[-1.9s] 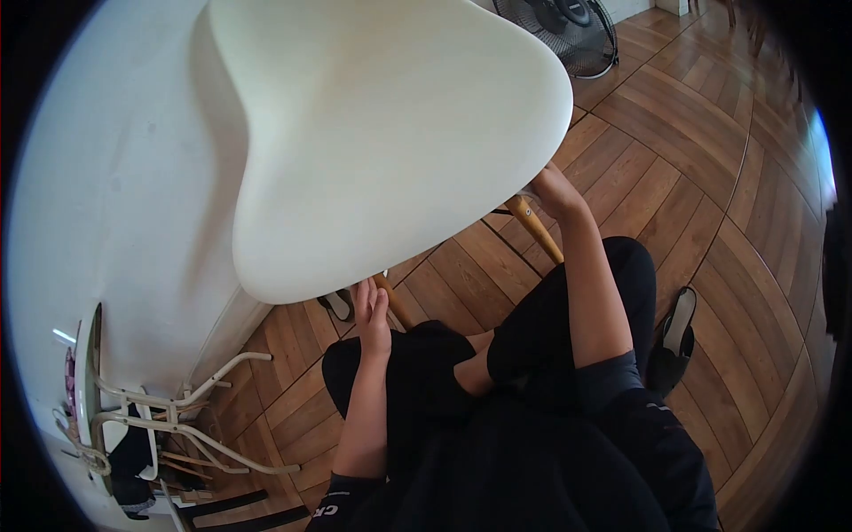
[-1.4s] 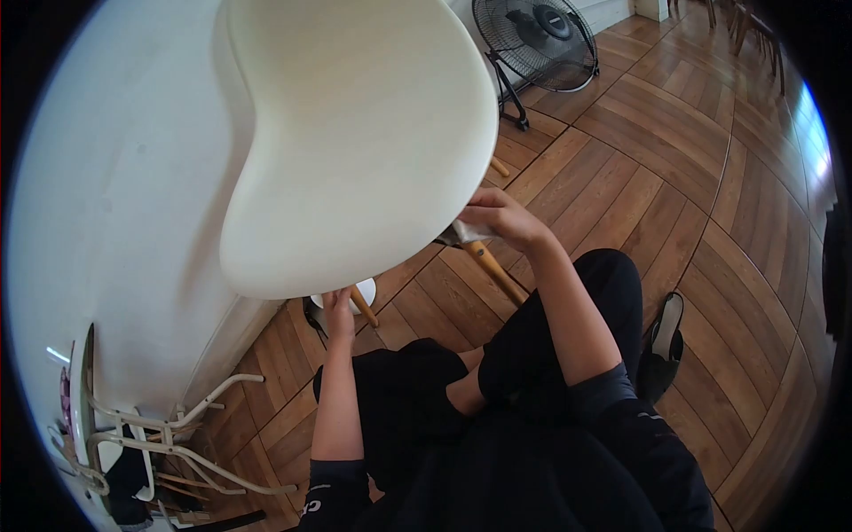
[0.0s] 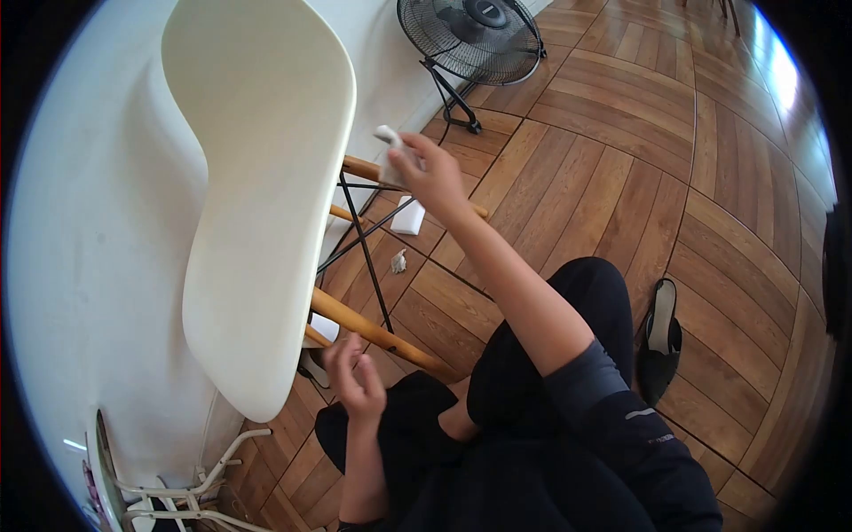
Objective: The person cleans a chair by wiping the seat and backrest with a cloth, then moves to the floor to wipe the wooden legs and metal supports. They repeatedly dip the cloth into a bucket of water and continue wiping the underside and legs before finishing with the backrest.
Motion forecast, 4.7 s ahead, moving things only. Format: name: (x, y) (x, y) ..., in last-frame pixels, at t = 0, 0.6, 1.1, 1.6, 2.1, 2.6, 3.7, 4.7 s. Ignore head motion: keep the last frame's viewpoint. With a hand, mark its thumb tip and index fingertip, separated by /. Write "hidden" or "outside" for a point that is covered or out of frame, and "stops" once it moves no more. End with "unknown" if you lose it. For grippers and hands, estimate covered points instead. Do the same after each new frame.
small dirty white cloth: (391, 153) (441, 196) (428, 193) (463, 206) (433, 187) (352, 189) (385, 297) (402, 210)
left hand: (355, 352)/(344, 334) (399, 277)/(374, 251) (404, 275)/(377, 251) (407, 277)/(378, 252) (408, 280)/(381, 257) (404, 350)/(397, 332) (397, 362)/(392, 345) (386, 368)/(380, 353)
right hand: (392, 153)/(396, 137) (444, 197)/(441, 181) (431, 195)/(428, 176) (466, 208)/(466, 195) (442, 186)/(433, 174) (358, 205)/(343, 192) (400, 325)/(388, 316) (401, 216)/(396, 195)

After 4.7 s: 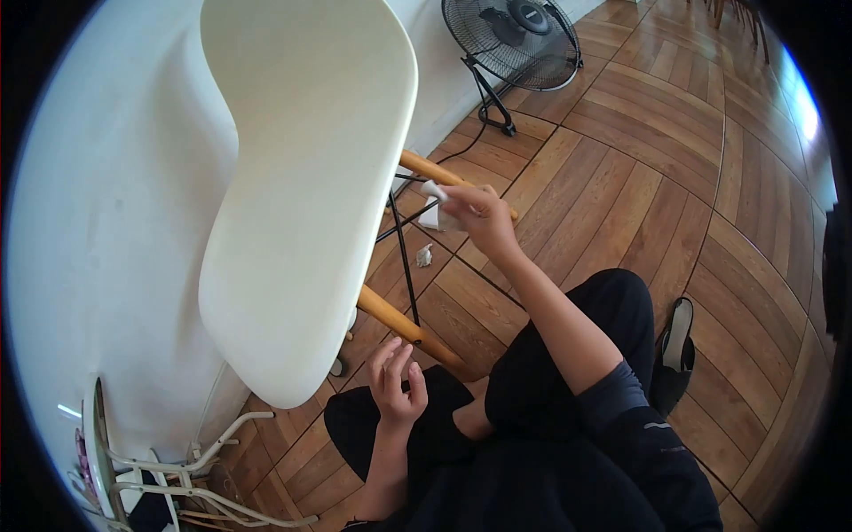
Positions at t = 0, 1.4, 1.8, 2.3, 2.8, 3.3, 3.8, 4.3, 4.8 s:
white chair with wooden legs: (313, 202) (314, 197) (321, 192) (302, 197) (297, 176) stops
small dirty white cloth: (442, 203) (481, 191) (487, 201) (482, 320) (492, 332) (465, 356) (456, 376) (451, 382) (449, 376)
white plastic water dipper: (350, 319) (350, 319) (350, 319) (350, 319) (350, 319) (336, 297) (349, 294) (347, 328) (315, 368)
left hand: (412, 361)/(408, 345) (373, 343)/(355, 326) (257, 376)/(260, 347) (239, 370)/(248, 338) (301, 345)/(320, 307) (314, 316)/(310, 310) (325, 312)/(333, 318) (315, 359)/(316, 363) (279, 401)/(280, 406)
right hand: (440, 209)/(437, 188) (489, 177)/(481, 175) (498, 179)/(478, 174) (509, 277)/(462, 288) (529, 303)/(483, 298) (472, 341)/(455, 327) (458, 357)/(445, 346) (454, 362)/(441, 354) (453, 359)/(438, 347)

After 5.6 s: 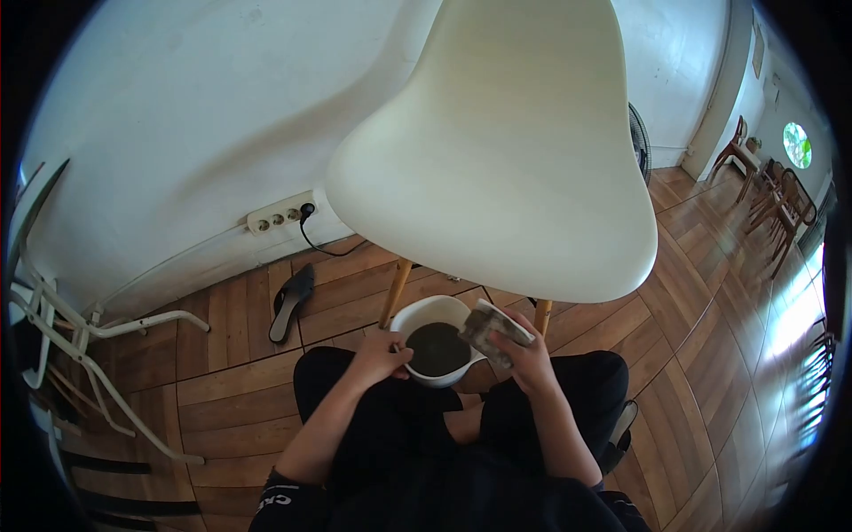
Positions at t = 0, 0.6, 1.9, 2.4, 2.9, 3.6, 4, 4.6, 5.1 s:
small dirty white cloth: (493, 332) (434, 351) (436, 339) (439, 340) (448, 340) (447, 341) (443, 339) stops
left hand: (411, 347)/(404, 355) (431, 358)/(423, 362) (421, 336)/(424, 335) (421, 334)/(424, 334) (424, 332)/(427, 331) (423, 334)/(426, 333) (422, 334)/(426, 333) stops
right hand: (495, 329)/(495, 306) (442, 352)/(437, 344) (427, 342)/(444, 337) (425, 339)/(441, 345) (439, 362)/(428, 346) (445, 350)/(433, 331) (429, 340)/(434, 331) (432, 324)/(434, 335) (440, 349)/(438, 326)

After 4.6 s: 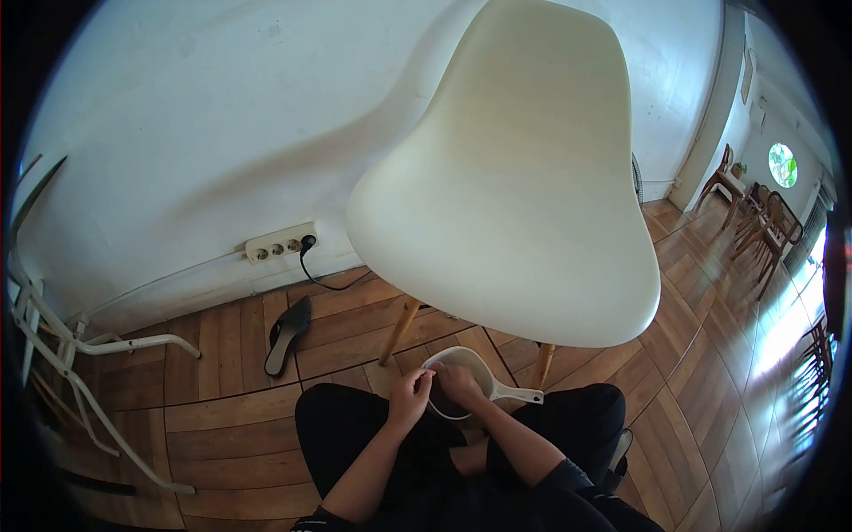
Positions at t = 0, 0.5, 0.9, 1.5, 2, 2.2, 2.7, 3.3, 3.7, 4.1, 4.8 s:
small dirty white cloth: (444, 378) (443, 379) (454, 380) (457, 365) (462, 357) (458, 366) (453, 375) (458, 370) (572, 374) (581, 92) (533, 133)
white plastic water dipper: (458, 382) (457, 383) (457, 382) (457, 382) (457, 384) (458, 383) (459, 384) (459, 385) (503, 373) hidden hidden
left hand: (429, 372)/(431, 371) (425, 371)/(428, 367) (425, 368)/(426, 365) (425, 368)/(427, 366) (423, 368)/(425, 364) (423, 369)/(424, 365) (420, 365)/(422, 360) (417, 362)/(419, 353) (477, 287)/(484, 263) (534, 238)/(548, 202) (533, 283)/(543, 217)
right hand: (436, 363)/(437, 372) (444, 387)/(442, 364) (444, 373)/(443, 361) (442, 350)/(451, 370) (445, 340)/(450, 367) (442, 351)/(446, 373) (440, 358)/(445, 373) (449, 376)/(462, 354) (595, 365)/(563, 347) (585, 100)/(581, 82) (533, 171)/(522, 133)

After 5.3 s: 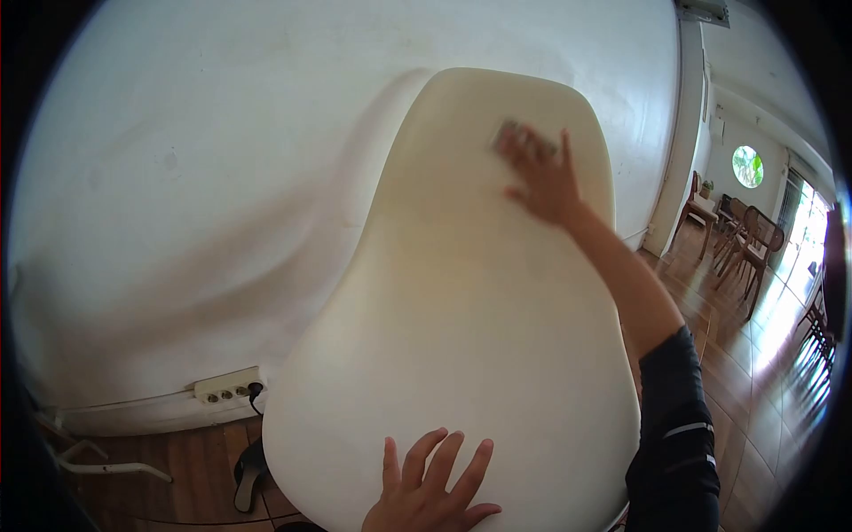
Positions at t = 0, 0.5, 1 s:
small dirty white cloth: (520, 142) (510, 119) (448, 246)
left hand: (494, 508)/(492, 442) (493, 507)/(471, 454) (476, 509)/(471, 456)
right hand: (506, 188)/(501, 140) (491, 169)/(488, 121) (465, 283)/(440, 245)

